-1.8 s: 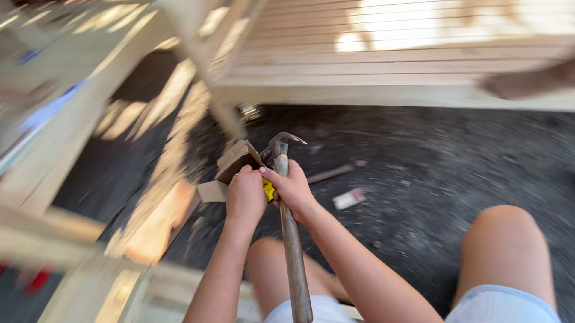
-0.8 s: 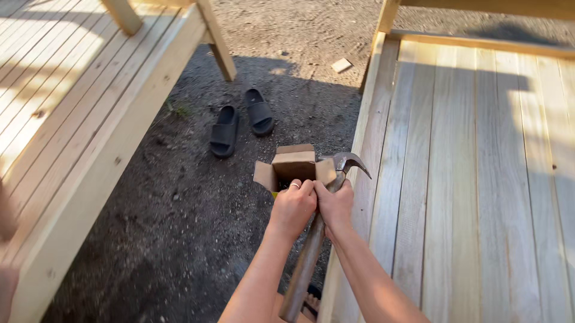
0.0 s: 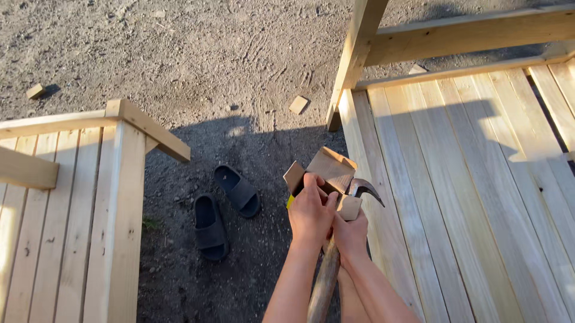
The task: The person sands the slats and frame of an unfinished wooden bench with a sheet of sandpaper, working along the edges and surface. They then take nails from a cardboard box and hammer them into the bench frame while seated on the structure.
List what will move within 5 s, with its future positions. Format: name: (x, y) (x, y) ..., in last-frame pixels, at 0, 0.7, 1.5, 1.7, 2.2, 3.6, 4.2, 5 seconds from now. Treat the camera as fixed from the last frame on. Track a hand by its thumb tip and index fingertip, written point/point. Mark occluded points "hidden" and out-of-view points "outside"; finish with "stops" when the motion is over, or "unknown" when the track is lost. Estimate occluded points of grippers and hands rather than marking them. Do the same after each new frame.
claw hammer with wooden handle: (334, 251) (329, 191) (447, 172) (453, 184) (486, 200) (390, 158) stops
yellow and black cardboard nail box: (322, 183) (317, 113) (520, 102) (534, 120) (526, 129) stops
small metal nail: hidden hidden hidden hidden (431, 136) (355, 115) stops
left hand: (336, 197)/(322, 185) (329, 143)/(312, 124) (464, 134)/(450, 130) (465, 154)/(455, 148) (419, 142)/(419, 136) (346, 123)/(344, 124) (340, 123)/(339, 123) (345, 124)/(343, 125)
right hand: (329, 206)/(336, 204) (328, 155)/(330, 149) (461, 134)/(454, 139) (472, 155)/(473, 154) (522, 169)/(526, 180) (376, 137)/(384, 135) (377, 136)/(384, 133) (379, 135)/(387, 128)

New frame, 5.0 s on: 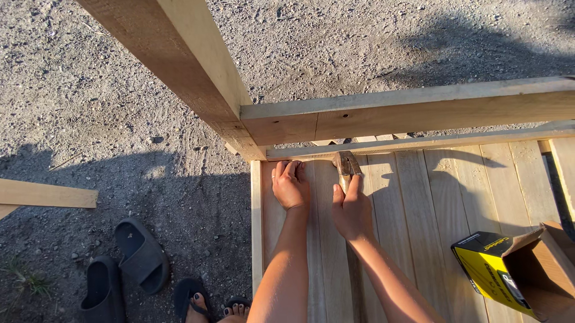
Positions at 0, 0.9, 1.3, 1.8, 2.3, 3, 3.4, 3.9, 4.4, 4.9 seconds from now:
claw hammer with wooden handle: (353, 220) (353, 220) (350, 221) (355, 225) (354, 222) (349, 218) (348, 219) (380, 234) (441, 247) (463, 299)
yellow and black cardboard nail box: (516, 274) (516, 274) (516, 274) (516, 274) (516, 274) (516, 274) (516, 274) (516, 274) (535, 267) (485, 238)
left hand: (302, 163)/(299, 164) (312, 166)/(311, 164) (312, 165)/(310, 166) (312, 164)/(311, 164) (315, 192)/(312, 179) (322, 213)/(313, 190) (323, 213)/(313, 189) (317, 206)/(309, 184) (430, 216)/(437, 199) (435, 224)/(440, 223)
right hand: (338, 187)/(350, 177) (332, 200)/(345, 199) (329, 197)/(342, 196) (335, 200)/(347, 201) (338, 199)/(350, 200) (325, 191)/(337, 190) (325, 191)/(339, 193) (361, 210)/(372, 217) (435, 216)/(443, 215) (490, 263)/(480, 270)

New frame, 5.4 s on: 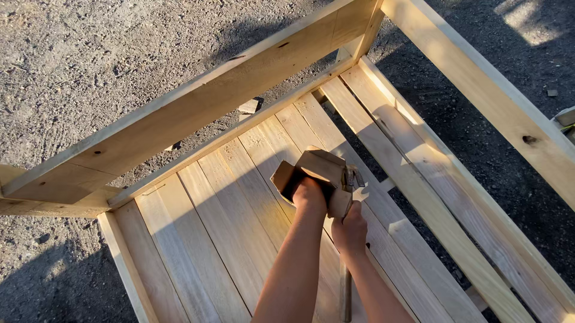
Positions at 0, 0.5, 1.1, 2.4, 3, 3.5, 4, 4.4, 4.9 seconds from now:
claw hammer with wooden handle: (349, 238) (352, 225) (357, 220) (296, 225) (284, 208) (273, 209) stops
yellow and black cardboard nail box: (314, 181) (312, 182) (286, 210) (285, 224) stops
small metal nail: hidden hidden hidden (201, 230) (203, 207) (207, 182) (207, 181) stops
left hand: (316, 191)/(314, 187) (319, 195)/(314, 188) (294, 220)/(289, 212) (212, 223)/(203, 221) (211, 203)/(210, 205) (212, 179)/(211, 178) (210, 181)/(209, 179) (211, 181)/(210, 180) (216, 178)/(214, 178)
right hand: (340, 217)/(345, 209) (338, 200)/(352, 198) (347, 186)/(358, 189) (273, 214)/(284, 211) (256, 185)/(268, 183) (255, 194)/(266, 192) stops

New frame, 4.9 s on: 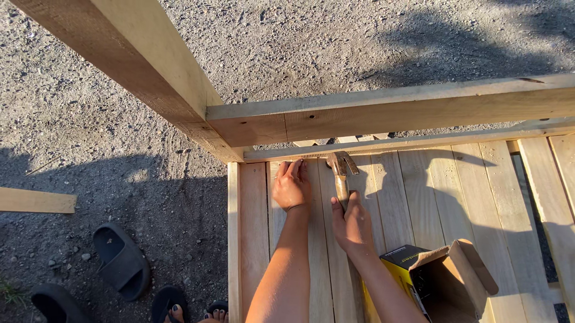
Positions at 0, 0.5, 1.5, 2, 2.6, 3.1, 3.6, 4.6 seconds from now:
claw hammer with wooden handle: (349, 224) (351, 224) (346, 230) (345, 225) (348, 223) (352, 225) (346, 224) (341, 198)
left hand: (303, 163)/(300, 162) (306, 164)/(303, 161) (308, 166)/(308, 165) (309, 166)/(309, 161) (316, 207)/(313, 190) (322, 215)/(315, 193) (324, 215)/(316, 192) (298, 200)/(294, 173)
right hand: (334, 198)/(347, 201) (337, 198)/(350, 202) (330, 201)/(337, 202) (328, 200)/(339, 204) (335, 198)/(346, 203) (336, 197)/(344, 199) (329, 191)/(341, 195) (320, 170)/(332, 173)

